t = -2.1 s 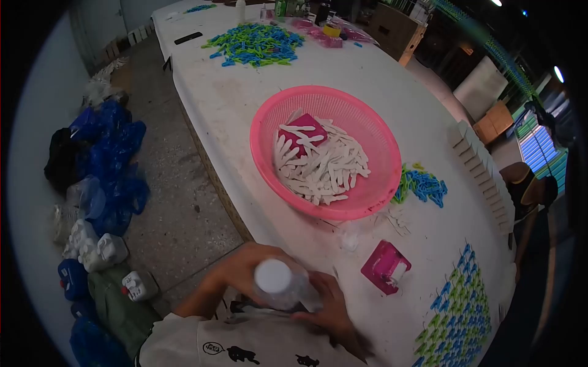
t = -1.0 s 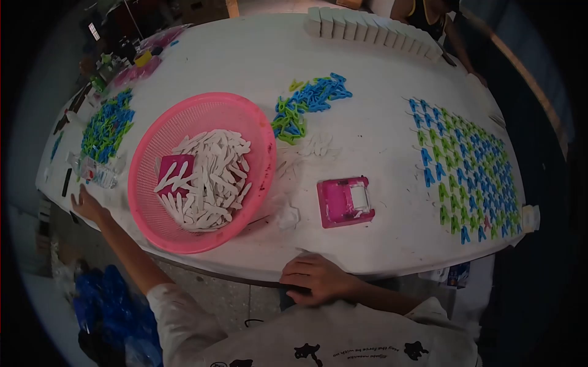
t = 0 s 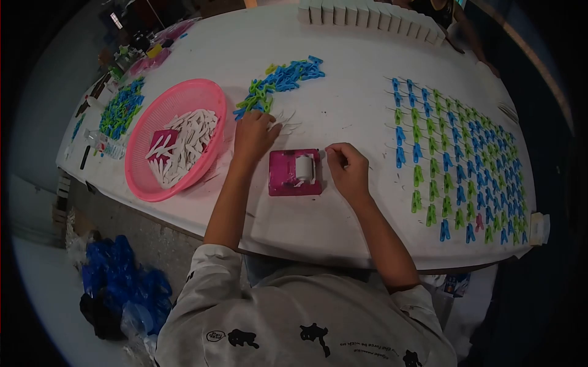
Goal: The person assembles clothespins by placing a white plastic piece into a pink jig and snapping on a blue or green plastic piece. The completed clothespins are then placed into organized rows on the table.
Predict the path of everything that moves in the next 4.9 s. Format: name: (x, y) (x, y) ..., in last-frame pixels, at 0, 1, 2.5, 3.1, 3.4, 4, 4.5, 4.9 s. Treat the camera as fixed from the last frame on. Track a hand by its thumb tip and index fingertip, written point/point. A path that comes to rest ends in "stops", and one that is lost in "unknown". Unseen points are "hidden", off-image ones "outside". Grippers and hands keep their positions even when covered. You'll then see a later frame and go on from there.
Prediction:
flat white strip: hidden (312, 149) (298, 158) stops
left hand: (275, 128)/(271, 121) (294, 155)/(297, 147) (278, 159)/(279, 151) (279, 158)/(278, 151) (280, 159)/(278, 152) (280, 159)/(279, 152) (281, 161)/(280, 153) (282, 163)/(282, 154)
right hand: (330, 151)/(329, 151) (321, 157)/(320, 149) (316, 165)/(305, 156) (312, 172)/(298, 159) (311, 172)/(298, 159) (311, 172)/(299, 161) (316, 169)/(304, 160) (313, 170)/(305, 162)

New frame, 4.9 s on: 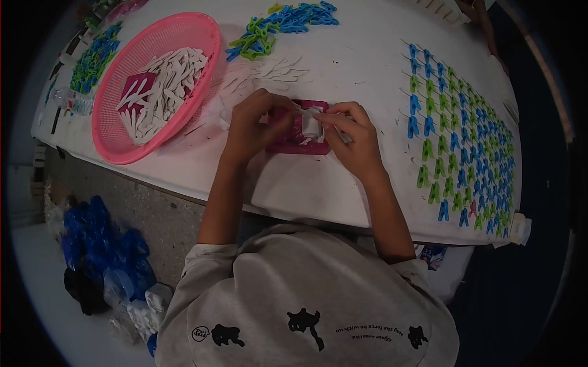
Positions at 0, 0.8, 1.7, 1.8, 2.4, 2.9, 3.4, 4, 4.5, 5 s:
flat white strip: (308, 113) (311, 116) (313, 119) (313, 119) (318, 119) (316, 119) (317, 119) (319, 116) (297, 109) (273, 94)
left hand: (289, 116)/(291, 105) (290, 121)/(297, 109) (293, 123)/(297, 113) (294, 123)/(298, 113) (296, 124)/(298, 114) (297, 124)/(299, 115) (297, 124)/(299, 115) (298, 124)/(298, 115) (298, 121)/(297, 107) (274, 101)/(266, 99)
right hand: (325, 128)/(317, 118) (332, 129)/(323, 119) (329, 128)/(324, 122) (330, 127)/(325, 121) (332, 125)/(327, 117) (332, 126)/(325, 119) (333, 125)/(326, 120) (327, 119)/(322, 105) (296, 113)/(287, 96) (290, 87)/(302, 41)

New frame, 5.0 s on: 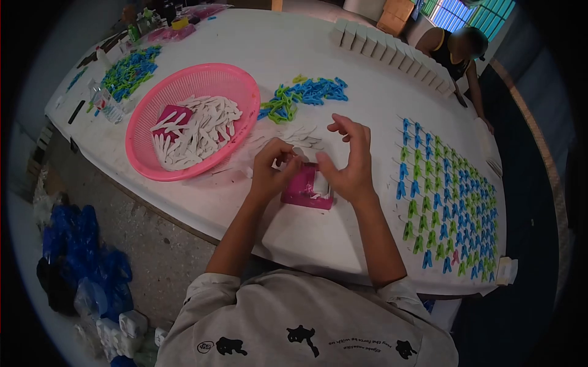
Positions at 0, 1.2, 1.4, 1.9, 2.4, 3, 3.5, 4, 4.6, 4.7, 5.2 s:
flat white strip: (298, 154) (305, 165) (308, 165) (312, 167) (314, 164) (317, 165) (316, 165) (316, 165) (319, 169) (320, 174) (324, 174)
green clothespin: hidden (351, 158) (352, 162) (337, 169) (331, 170) (330, 171) (330, 171) (330, 171) (332, 174) (332, 179) (336, 175)
left hand: (298, 160)/(292, 157) (300, 162)/(297, 162) (303, 164)/(301, 160) (307, 169)/(306, 163) (308, 172)/(308, 167) (309, 172)/(309, 166) (309, 172)/(309, 166) (309, 172)/(309, 166) (311, 175)/(312, 170) (312, 178)/(312, 173) (303, 171)/(304, 164)
right hand: (317, 151)/(330, 119) (350, 151)/(348, 146) (353, 165)/(362, 148) (339, 177)/(346, 165) (334, 179)/(340, 165) (332, 179)/(339, 164) (332, 180)/(339, 164) (331, 180)/(337, 164) (330, 179)/(330, 165) (328, 183)/(327, 169) (326, 176)/(329, 166)

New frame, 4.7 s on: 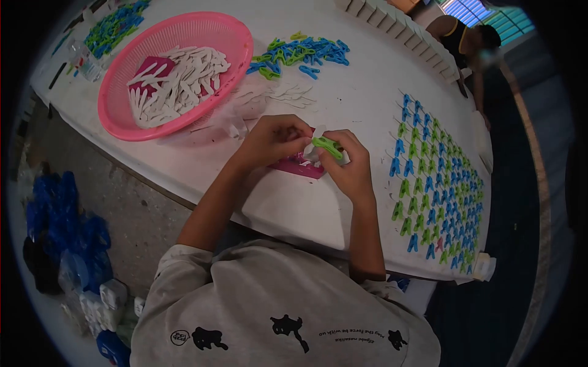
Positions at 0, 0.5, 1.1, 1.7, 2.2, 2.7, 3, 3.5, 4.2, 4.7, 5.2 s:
flat white strip: (314, 139) (323, 140) (322, 141) (319, 146) (320, 148) (331, 153) (333, 155) (344, 145) (376, 167) (349, 203) (365, 199)
green clothespin: (328, 147) (335, 142) (332, 143) (331, 147) (332, 150) (342, 154) (344, 156) (355, 148) (381, 172) (357, 211) (367, 210)
left hand: (304, 143)/(306, 138) (294, 134)/(296, 126) (291, 134)/(293, 127) (290, 135)/(292, 128) (291, 134)/(293, 128) (291, 135)/(293, 129) (288, 134)/(290, 132) (290, 133)/(294, 128) (291, 133)/(295, 126) (294, 133)/(301, 126) (295, 133)/(301, 126)
right hand: (323, 150)/(323, 134) (321, 143)/(325, 132) (318, 145)/(319, 134) (320, 150)/(319, 140) (323, 154)/(319, 143) (335, 159)/(332, 148) (338, 159)/(335, 148) (342, 152)/(343, 140) (373, 176)/(373, 169) (354, 213)/(362, 203) (365, 214)/(372, 210)

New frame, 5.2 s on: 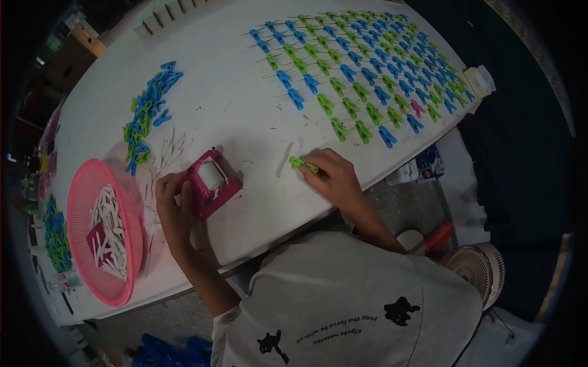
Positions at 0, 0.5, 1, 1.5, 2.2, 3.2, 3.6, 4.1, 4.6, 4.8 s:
flat white strip: (291, 160) (313, 157) (345, 148) (345, 147) (344, 143) (344, 143) (344, 143) hidden hidden hidden
green clothespin: (303, 165) (323, 165) (357, 160) (354, 158) stops
magenta jig with white roller: (210, 183) (210, 183) (210, 183) (210, 183) (210, 183) (208, 184) (204, 190) (190, 223) stops
pink basket of white strips: (106, 232) (106, 232) (106, 232) (106, 232) (106, 232) (106, 232) (106, 232) (106, 232) (91, 252) (84, 259)
left hand: (187, 184)/(185, 173) (187, 182)/(186, 172) (188, 182)/(186, 172) (187, 182)/(186, 172) (186, 181)/(185, 172) (217, 211)/(186, 173) (211, 225)/(176, 182) (178, 264)/(140, 250) (122, 281)/(115, 281) (108, 283)/(102, 282)
right hand: (303, 172)/(307, 161) (320, 170)/(328, 165) (353, 162)/(360, 159) (353, 170)/(363, 161) (354, 167)/(363, 162) (365, 172)/(367, 162) (369, 166)/(366, 161) (276, 217)/(266, 210) (249, 210)/(243, 206) (247, 212)/(241, 207)

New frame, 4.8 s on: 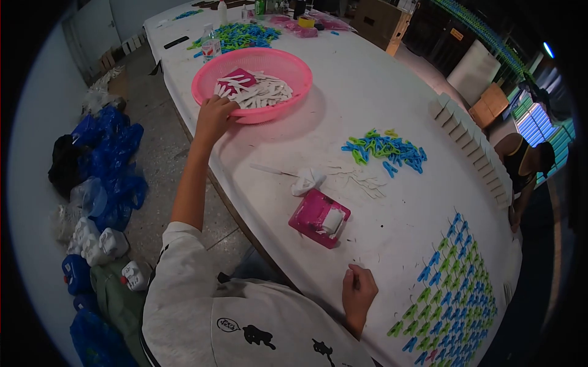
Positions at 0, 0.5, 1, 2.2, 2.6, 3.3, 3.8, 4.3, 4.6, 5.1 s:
crumpled white tissue: (307, 181) (307, 181) (307, 181) (307, 181) (307, 181) (313, 176) (263, 121) (265, 126) (265, 126) hidden
thin white-handled needle tool: (274, 171) (274, 171) (274, 171) (274, 171) (279, 170) (274, 170) (231, 140) (244, 140) stops
small bunch of white strips: (356, 179) (356, 179) (356, 179) (356, 179) (356, 179) (356, 179) (356, 179) (361, 188) (351, 180) (334, 161)
left hand: (234, 117)/(235, 109) (230, 110)/(232, 96) (182, 62)/(168, 58) (205, 43)/(191, 37) (268, 177)/(275, 160) (299, 182)/(305, 174) (258, 125)/(260, 115) (355, 199)/(374, 182) (338, 182)/(352, 176) (309, 147)/(324, 129)

